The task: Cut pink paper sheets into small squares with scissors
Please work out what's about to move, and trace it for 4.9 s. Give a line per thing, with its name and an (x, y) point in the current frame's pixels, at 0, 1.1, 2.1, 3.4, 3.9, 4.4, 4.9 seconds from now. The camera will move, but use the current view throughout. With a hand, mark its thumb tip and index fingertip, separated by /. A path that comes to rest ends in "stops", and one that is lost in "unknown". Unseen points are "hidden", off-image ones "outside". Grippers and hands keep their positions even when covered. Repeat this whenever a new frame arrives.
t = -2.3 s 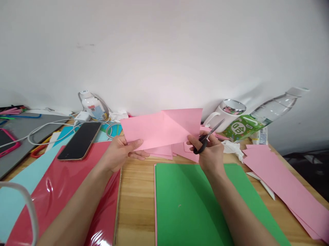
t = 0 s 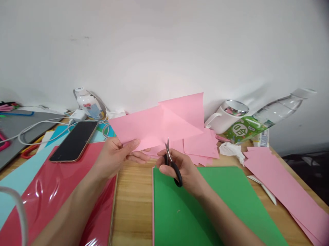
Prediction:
creased pink paper strip: (160, 124) (163, 126) (163, 126) (162, 127) (162, 127) (162, 127) (149, 133)
left hand: (143, 143)/(143, 145) (144, 145)/(147, 145) (145, 146)/(148, 147) (145, 145)/(146, 150) (146, 146)/(148, 152) stops

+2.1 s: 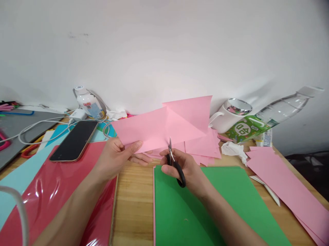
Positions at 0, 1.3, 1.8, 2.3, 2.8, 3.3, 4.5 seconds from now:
creased pink paper strip: (163, 126) (162, 126) (163, 127) (162, 127) (149, 132) stops
left hand: (146, 146)/(149, 147) (146, 145)/(146, 150) (146, 146)/(149, 152) stops

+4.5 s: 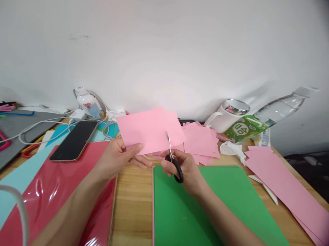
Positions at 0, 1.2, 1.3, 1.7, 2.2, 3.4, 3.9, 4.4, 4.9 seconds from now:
black-handled scissors: (173, 161) (175, 160) (175, 160) (175, 160) (176, 160) (171, 164) (180, 160) (215, 141) (207, 141)
creased pink paper strip: (150, 132) (155, 133) (155, 133) (152, 133) (156, 134) (137, 129) (148, 148) (160, 133) (157, 133)
left hand: (146, 147)/(149, 152) (150, 150)/(152, 157) (150, 150)/(152, 157) (149, 149)/(151, 156) (150, 152)/(152, 160) (139, 136)/(141, 136) (146, 157)/(149, 164) (141, 141)/(141, 134) (139, 140)/(140, 135)
right hand: (160, 162)/(161, 158) (161, 162)/(166, 161) (161, 162)/(167, 161) (161, 163)/(168, 161) (162, 164)/(165, 154) (163, 175)/(163, 162) (171, 150)/(161, 154) (199, 136)/(204, 134) (194, 138)/(200, 132)

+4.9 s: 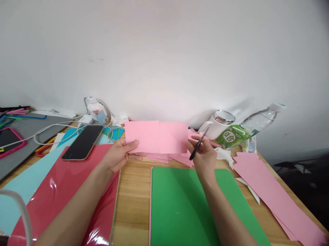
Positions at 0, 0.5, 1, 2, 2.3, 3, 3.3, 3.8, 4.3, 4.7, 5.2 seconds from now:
black-handled scissors: (198, 146) (166, 165) (166, 161) (169, 160) (169, 160) (169, 159) (174, 156) (175, 154) (177, 153) (179, 151) (175, 152)
creased pink paper strip: (157, 137) (150, 138) (154, 140) (155, 140) (155, 140) (154, 140) (145, 137) (152, 144) (156, 144) (157, 143) (158, 142)
small pink paper offcut: hidden hidden hidden hidden hidden hidden (181, 126) (181, 128) (190, 136) (196, 141) (196, 141)
left hand: (141, 143)/(143, 139) (141, 144)/(141, 142) (146, 146)/(147, 145) (150, 148)/(152, 150) (151, 148)/(152, 150) (150, 148)/(151, 150) (147, 145)/(147, 144) (150, 148)/(147, 158) (148, 156)/(150, 143) (148, 155)/(149, 143) (151, 154)/(151, 141)
right hand: (187, 142)/(193, 137) (163, 163)/(155, 168) (161, 160)/(157, 165) (162, 157)/(163, 166) (162, 156)/(164, 166) (163, 155)/(161, 163) (166, 152)/(165, 153) (165, 152)/(169, 148) unknown

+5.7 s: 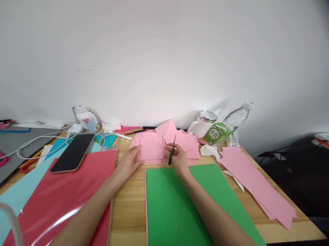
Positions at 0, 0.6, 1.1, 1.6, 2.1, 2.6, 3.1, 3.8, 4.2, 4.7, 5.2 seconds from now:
black-handled scissors: (172, 152) (170, 151) (171, 153) (182, 146) (184, 145) (187, 144) (159, 164) (157, 167) stops
creased pink paper strip: (152, 148) (151, 144) (149, 143) (151, 144) (152, 148) (152, 147) (137, 128) (147, 137) stops
left hand: (143, 160)/(142, 146) (145, 156)/(145, 145) (147, 156)/(146, 140) (141, 151)/(142, 151) (140, 151)/(140, 153) (140, 151)/(139, 153) (128, 141)/(127, 143) (136, 147)/(135, 155) stops
right hand: (163, 151)/(168, 146) (162, 150)/(165, 147) (159, 153)/(166, 150) (173, 143)/(177, 143) (173, 145)/(178, 138) (176, 142)/(181, 138) (152, 171)/(154, 161) (148, 171)/(148, 163) stops

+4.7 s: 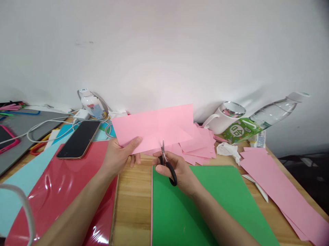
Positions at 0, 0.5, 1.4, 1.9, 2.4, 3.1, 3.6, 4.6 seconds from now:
creased pink paper strip: (155, 129) (156, 129) (155, 129) (155, 129) (155, 129) (158, 131) (158, 132) (160, 134)
left hand: (143, 139)/(141, 147) (144, 139)/(141, 150) (143, 140)/(141, 150) (143, 139)/(141, 148) (143, 140)/(141, 150) (146, 142)/(143, 145) (146, 142)/(143, 146) (149, 144)/(146, 149)

